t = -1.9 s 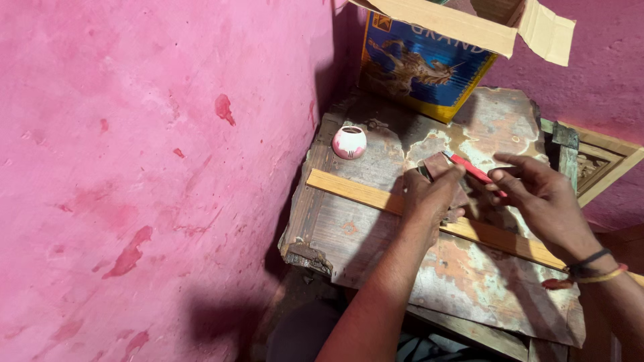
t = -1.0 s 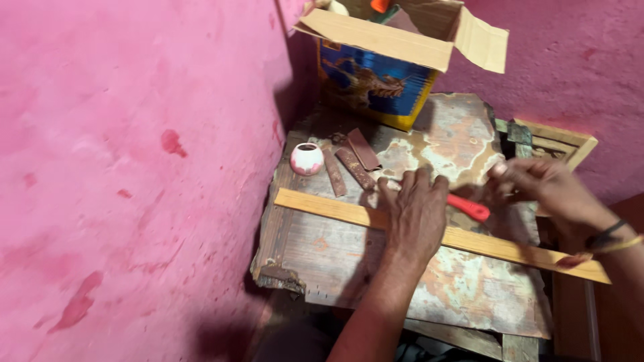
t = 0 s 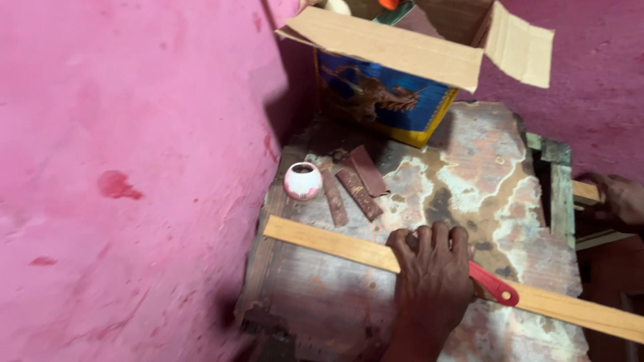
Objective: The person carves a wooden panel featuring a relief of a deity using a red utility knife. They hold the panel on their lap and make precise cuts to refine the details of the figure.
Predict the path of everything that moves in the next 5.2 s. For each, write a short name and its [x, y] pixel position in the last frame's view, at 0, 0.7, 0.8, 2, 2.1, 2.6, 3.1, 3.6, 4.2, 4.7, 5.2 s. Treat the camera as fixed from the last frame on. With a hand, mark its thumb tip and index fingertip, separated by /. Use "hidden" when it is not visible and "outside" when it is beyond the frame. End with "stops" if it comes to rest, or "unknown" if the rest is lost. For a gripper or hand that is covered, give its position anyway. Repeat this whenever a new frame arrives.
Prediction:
red utility knife: [483, 279] outside outside [362, 352] [377, 322] [389, 286] [434, 351] outside outside outside outside
carved wooden panel: [590, 206] outside outside outside outside outside outside outside outside outside outside
left hand: [471, 253]/[458, 244] [579, 336]/[553, 267] outside/[586, 296] outside/[347, 338] [399, 360]/[378, 300] [414, 325]/[408, 291] outside/[380, 319] outside/[502, 355] [433, 308]/[433, 285] outside/[403, 288] outside/[398, 283]
right hand: [576, 215]/[579, 184] outside outside outside/[428, 286] outside/[449, 285] outside outside outside outside outside outside

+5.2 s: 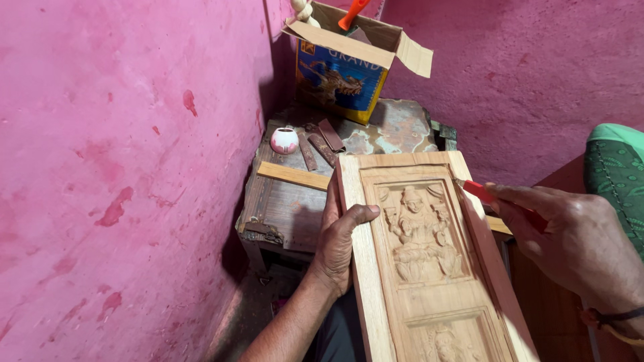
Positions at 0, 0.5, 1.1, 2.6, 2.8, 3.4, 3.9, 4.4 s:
red utility knife: [490, 197] [531, 335] [507, 263] [521, 319] [537, 354] [430, 252] [432, 251] [420, 238]
carved wooden panel: [435, 287] [438, 298] [442, 303] [450, 307] [451, 319] [435, 308] [440, 302] [434, 304]
left hand: [374, 213]/[352, 159] [376, 212]/[355, 163] [380, 218]/[357, 164] [385, 219]/[376, 174] [392, 215]/[386, 174] [363, 200]/[350, 182] [378, 206]/[357, 186] [373, 205]/[356, 181]
right hand: [493, 213]/[489, 186] outside/[553, 338] [514, 295]/[508, 260] [534, 353]/[531, 314] outside/[554, 323] [445, 272]/[448, 249] [454, 270]/[448, 248] [434, 258]/[430, 235]

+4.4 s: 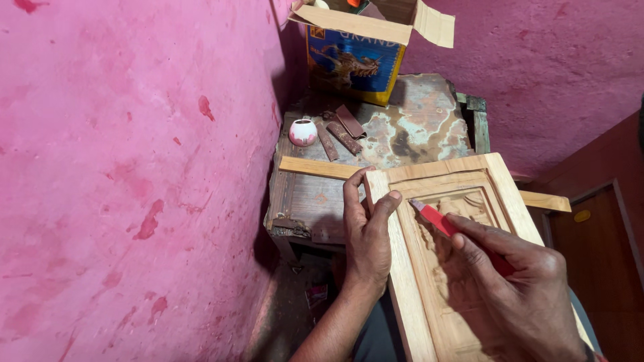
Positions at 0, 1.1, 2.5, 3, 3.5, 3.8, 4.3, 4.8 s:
red utility knife: [446, 226] [439, 226] [446, 236] [444, 236] [450, 228] [453, 243] [449, 238] [446, 233]
carved wooden panel: [465, 294] [464, 296] [471, 298] [473, 300] [469, 298] [475, 297] [477, 300] [481, 302]
left hand: [394, 196]/[374, 171] [396, 194]/[376, 169] [402, 185]/[386, 151] [406, 185]/[381, 154] [398, 185]/[381, 156] [399, 185]/[372, 153] [402, 189]/[373, 154] [403, 190]/[375, 155]
right hand: [462, 246]/[457, 221] [456, 246]/[453, 221] [461, 252]/[452, 219] [444, 248]/[437, 217] [458, 249]/[450, 217] [470, 263]/[458, 227] [463, 261]/[454, 228] [464, 265]/[449, 231]

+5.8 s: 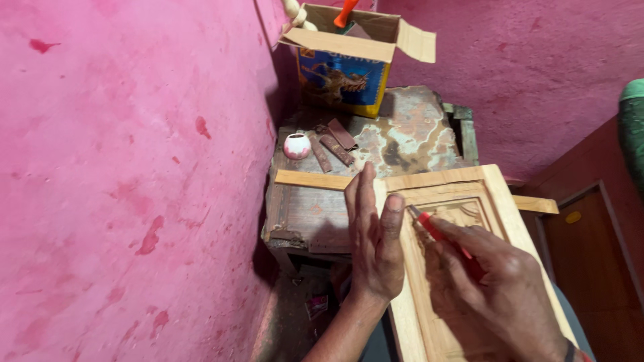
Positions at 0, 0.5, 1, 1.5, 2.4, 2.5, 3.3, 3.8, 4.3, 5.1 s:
red utility knife: [436, 229] [432, 230] [441, 254] [436, 257] [431, 251] [440, 273] [422, 234] [420, 228] [421, 227] [432, 250]
right hand: [435, 248]/[428, 216] [434, 250]/[429, 216] [450, 277]/[440, 240] [448, 282]/[434, 246] [446, 276]/[433, 245] [448, 295]/[435, 259] [447, 276]/[431, 232] [436, 263]/[424, 226] [441, 265]/[426, 225] [443, 275]/[431, 242]

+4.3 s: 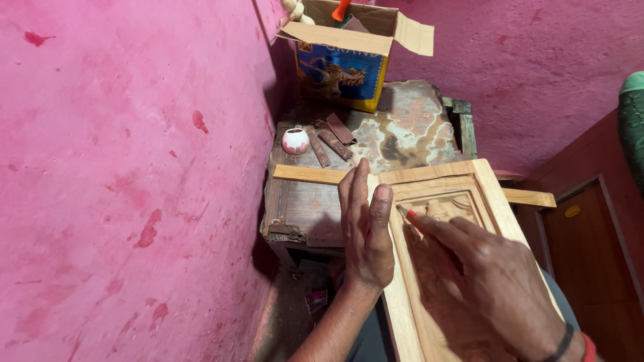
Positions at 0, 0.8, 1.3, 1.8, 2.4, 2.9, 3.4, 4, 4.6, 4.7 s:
red utility knife: [417, 221] [427, 243] [425, 244] [427, 248] [421, 232] [426, 236] [429, 240] [432, 255] [554, 241] [548, 237]
carved wooden panel: [463, 297] [459, 296] [457, 297] [459, 298] [457, 298] [458, 299] [461, 298] [462, 297] [450, 305] [447, 307]
left hand: [382, 190]/[362, 159] [382, 191]/[365, 161] [380, 192]/[365, 164] [379, 192]/[364, 163] [382, 191]/[366, 162] [382, 193]/[366, 164] [380, 192]/[365, 161] [380, 193]/[364, 163] [351, 190]/[349, 180] [343, 195]/[339, 189]
right hand: [436, 259]/[421, 219] [438, 268]/[426, 235] [438, 269]/[425, 238] [440, 275]/[430, 241] [440, 261]/[427, 227] [441, 263]/[433, 230] [450, 263]/[447, 244] [437, 265]/[430, 240] [539, 249]/[522, 260] [532, 255]/[511, 260]

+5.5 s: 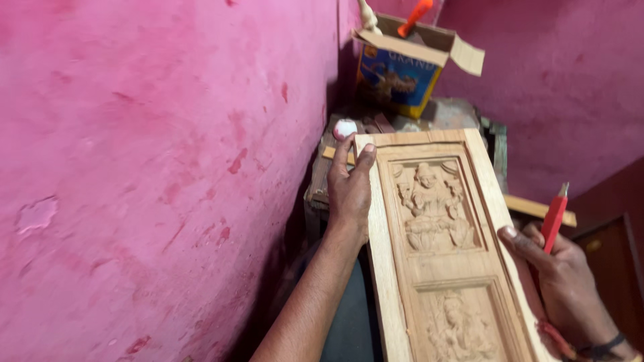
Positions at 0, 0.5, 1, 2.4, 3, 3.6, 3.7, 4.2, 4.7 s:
red utility knife: [553, 220] [552, 207] [551, 199] [608, 189] [564, 192] [530, 223] [538, 220] [568, 213] [621, 182]
carved wooden panel: [448, 263] [454, 260] [456, 258] [475, 233] [459, 207] [454, 202] [457, 203] [476, 207] [523, 218]
left hand: [371, 151]/[358, 138] [367, 151]/[359, 133] [366, 151]/[354, 135] [410, 172]/[413, 171] [412, 166]/[409, 167] [394, 164]/[394, 159] [395, 166]/[396, 160] [408, 170]/[410, 164] [455, 177]/[454, 176]
right hand: [512, 236]/[512, 249] [513, 229]/[506, 229] [510, 216]/[532, 231] [549, 194]/[576, 199] [563, 202]/[561, 189] [546, 232]/[554, 219] [557, 229]/[567, 217] [592, 238]/[595, 224] [616, 205]/[589, 198]

